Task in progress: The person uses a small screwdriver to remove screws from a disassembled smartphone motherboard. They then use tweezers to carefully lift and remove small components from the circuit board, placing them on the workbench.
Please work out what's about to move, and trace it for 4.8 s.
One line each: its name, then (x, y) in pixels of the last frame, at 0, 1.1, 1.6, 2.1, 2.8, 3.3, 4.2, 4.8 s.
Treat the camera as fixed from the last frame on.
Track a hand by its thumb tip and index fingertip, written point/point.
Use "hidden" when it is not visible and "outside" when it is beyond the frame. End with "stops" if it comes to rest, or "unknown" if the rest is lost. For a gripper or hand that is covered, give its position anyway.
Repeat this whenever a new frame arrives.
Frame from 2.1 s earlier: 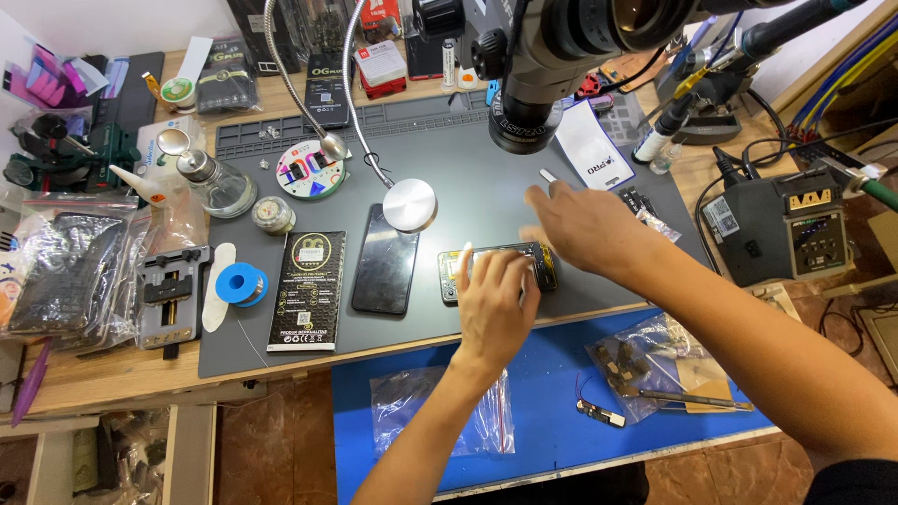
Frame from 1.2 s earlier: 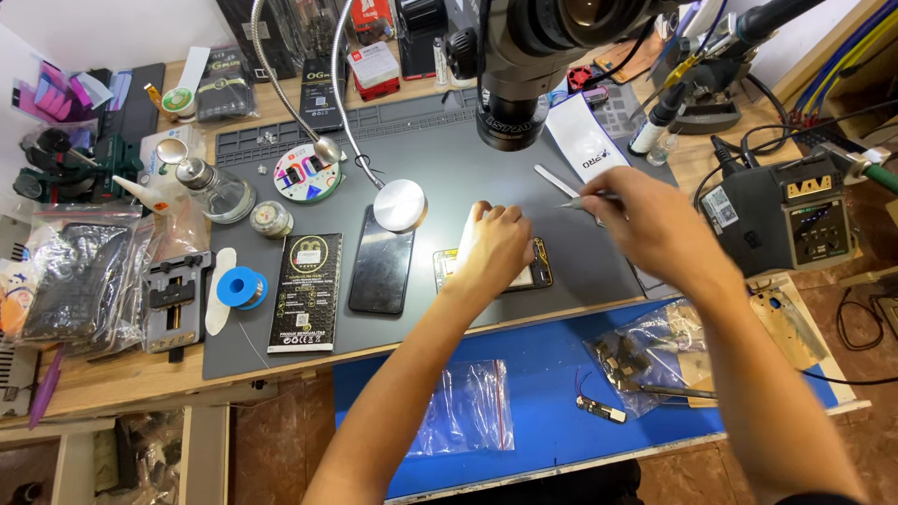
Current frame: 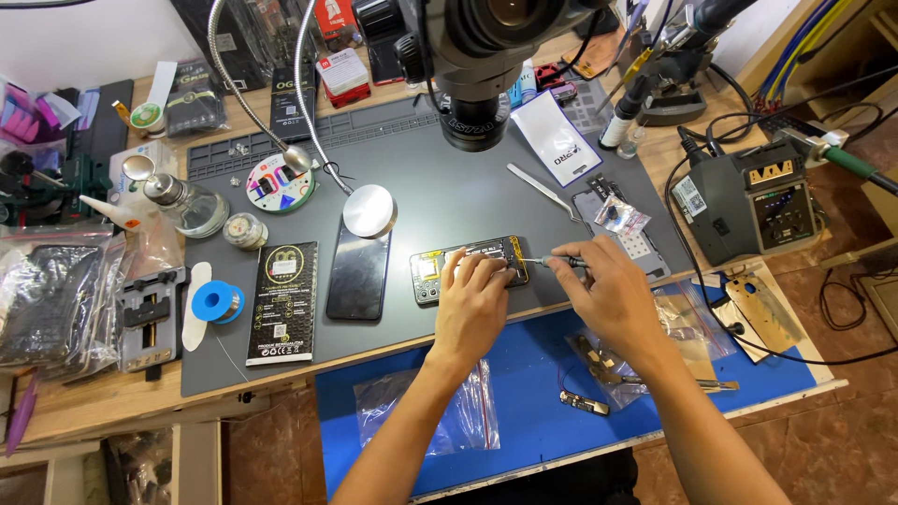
small grey screwdriver: (564, 262) hidden (509, 244) (514, 244) (528, 229) (537, 230) (529, 238) (523, 243)
left hand: (500, 282)/(512, 272) (498, 285)/(509, 273) (497, 285)/(508, 273) (498, 283)/(508, 271) (513, 253)/(507, 252) (506, 262)/(503, 257) (503, 262)/(501, 258) (493, 261)/(495, 260)
right hand: (551, 262)/(556, 255) (508, 250)/(517, 241) (515, 247)/(507, 231) (506, 255)/(509, 222) (524, 237)/(528, 221) (531, 238)/(534, 227) (514, 241)/(541, 230) (525, 245)/(515, 224)

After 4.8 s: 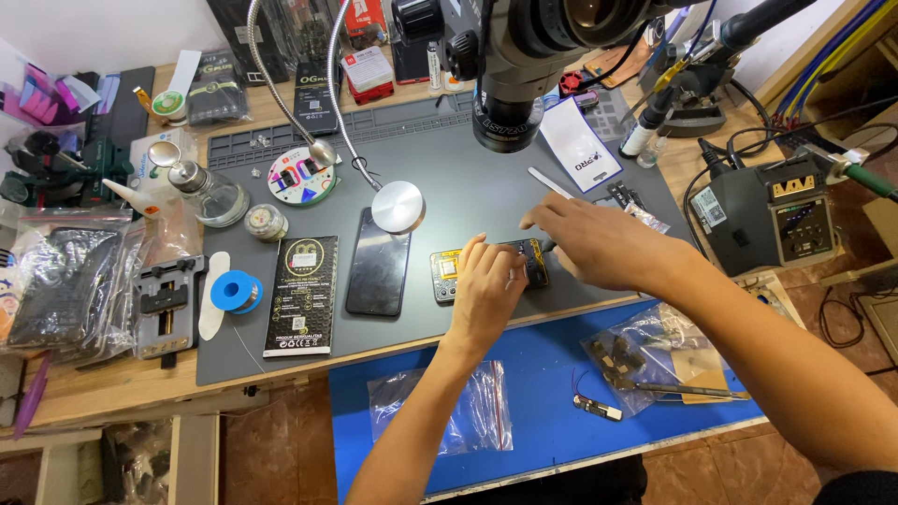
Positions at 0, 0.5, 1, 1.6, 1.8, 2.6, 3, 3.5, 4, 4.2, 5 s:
small grey screwdriver: (550, 245) (549, 243) (569, 231) (690, 247) (748, 255) (579, 231) (559, 232) hidden hidden hidden (551, 217)
left hand: (516, 262)/(520, 261) (522, 263)/(525, 257) (526, 263)/(528, 255) (601, 254)/(603, 253) (636, 255)/(637, 255) (516, 270)/(526, 253) stops
right hand: (552, 247)/(542, 226) (549, 252)/(542, 227) (569, 238)/(569, 226) (693, 254)/(687, 241) (754, 259)/(748, 243) (568, 235)/(574, 230) (553, 235)/(560, 228) (535, 235)/(551, 214) (533, 236)/(552, 210) (543, 238)/(543, 211) (548, 223)/(556, 208)

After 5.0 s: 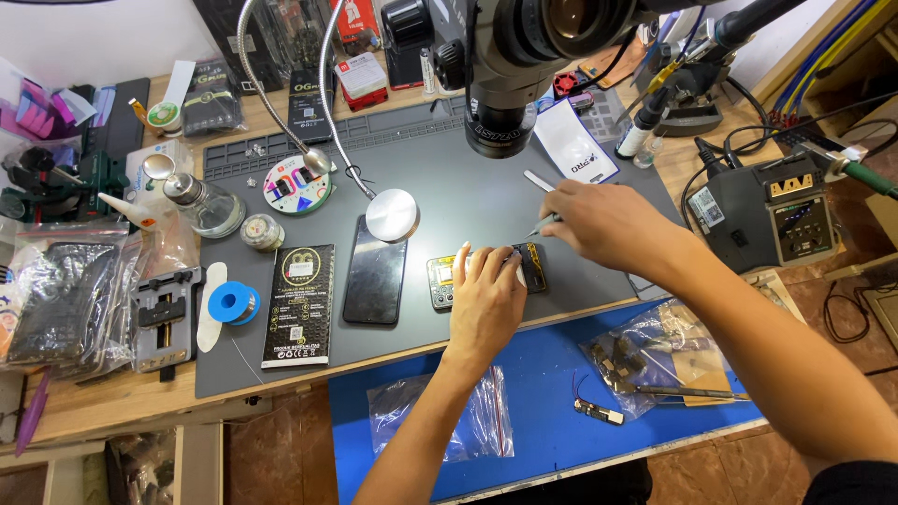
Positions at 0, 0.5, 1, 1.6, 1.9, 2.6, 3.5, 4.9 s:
small grey screwdriver: (547, 223) (657, 298) (666, 370) (666, 386) (674, 387) (665, 385) (667, 380) (661, 377)
left hand: (513, 276)/(518, 256) (533, 253)/(530, 247) (532, 246)/(530, 250) (529, 243)/(536, 244) (527, 243)/(543, 242) (527, 245)/(545, 246) (522, 242)/(537, 242) (533, 238)/(550, 237)
right hand: (544, 229)/(552, 214) (650, 308)/(649, 291) (661, 384)/(663, 362) (660, 397)/(664, 376) (667, 395)/(670, 374) (657, 392)/(662, 373) (658, 387)/(662, 367) (653, 384)/(658, 365)

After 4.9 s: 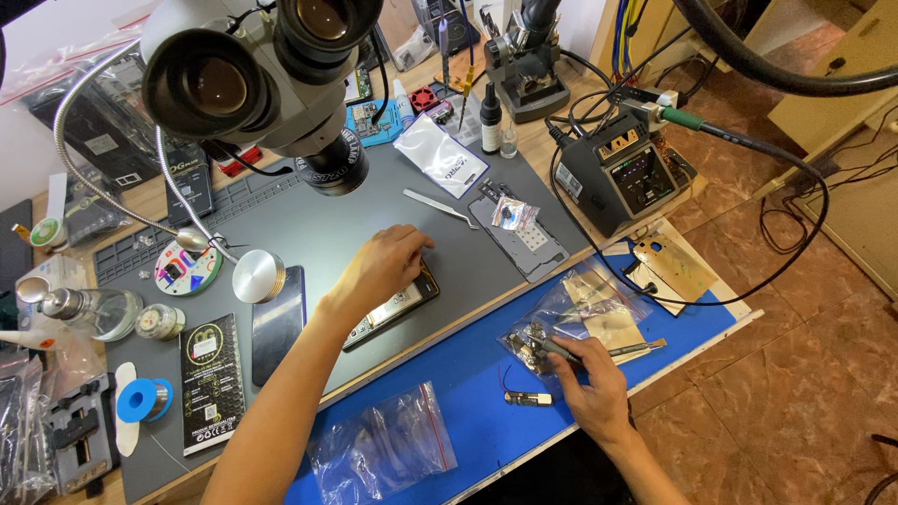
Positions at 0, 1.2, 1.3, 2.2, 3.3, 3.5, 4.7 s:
small grey screwdriver: (558, 349) (561, 349) (561, 350) (556, 352) (423, 285) (406, 283) hidden
disassembled smartphone with exposed board: (384, 303) (384, 303) (384, 303) (394, 300) (392, 321) stops
left hand: (412, 253)/(429, 247) (494, 228)/(503, 229) (491, 223)/(501, 219) (421, 277)/(412, 263) (386, 368)/(330, 318) (390, 367)/(337, 320) (383, 368)/(328, 322)
right hand: (552, 359)/(554, 339) (553, 358)/(557, 337) (555, 358)/(558, 338) (550, 362)/(554, 340) (413, 294)/(420, 281) (397, 292)/(405, 280) (384, 295)/(390, 278)

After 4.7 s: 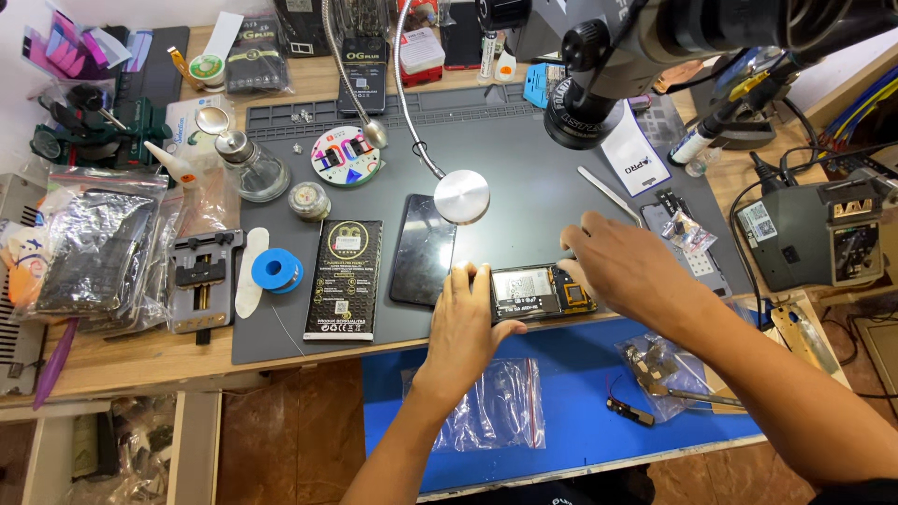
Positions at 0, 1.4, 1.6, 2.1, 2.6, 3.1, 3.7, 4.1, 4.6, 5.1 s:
small grey screwdriver: hidden hidden hidden hidden (626, 250) (626, 252) hidden hidden hidden (606, 254)
left hand: (522, 333)/(486, 269) (552, 272)/(546, 266) (550, 269)/(542, 265) (554, 267)/(546, 264) (550, 270)/(545, 270) (543, 271)/(545, 267) (543, 266)/(544, 264) (547, 268)/(544, 265) (551, 223)/(552, 222) (552, 211)/(554, 206)
right hand: (572, 265)/(582, 251) (573, 254)/(568, 235) (563, 260)/(574, 233) (580, 253)/(574, 243) (618, 253)/(622, 247) (618, 253)/(625, 247) (598, 253)/(613, 246) (611, 247)/(622, 243) (606, 245)/(602, 226) (610, 252)/(600, 231)

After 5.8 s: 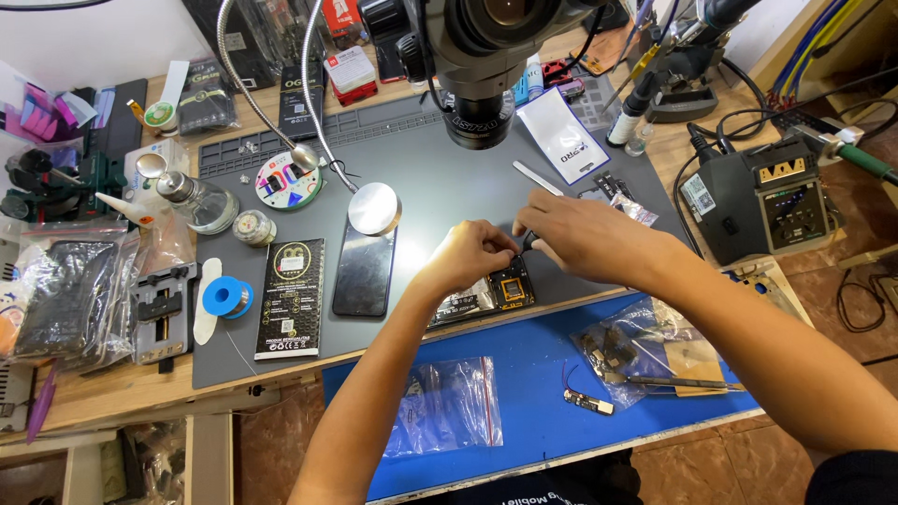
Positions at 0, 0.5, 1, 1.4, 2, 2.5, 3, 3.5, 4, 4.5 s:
small grey screwdriver: (529, 240) (596, 218) (721, 257) (591, 275) (516, 261) (506, 262) (496, 263) (486, 264) (519, 242) (522, 254)
left hand: (512, 257)/(515, 251) (540, 242)/(543, 243) (613, 228)/(630, 228) (519, 244)/(525, 229) (472, 292)/(473, 280) (469, 290)/(471, 279) (466, 288)/(468, 278) (481, 278)/(480, 272) (491, 274)/(486, 270) (492, 274)/(487, 268)
right hand: (533, 244)/(530, 228) (611, 222)/(606, 211) (737, 264)/(730, 248) (597, 276)/(597, 267) (520, 260)/(529, 255) (494, 268)/(497, 252) (499, 264)/(485, 253) (492, 270)/(477, 245) (514, 247)/(519, 229) (522, 262)/(525, 246)

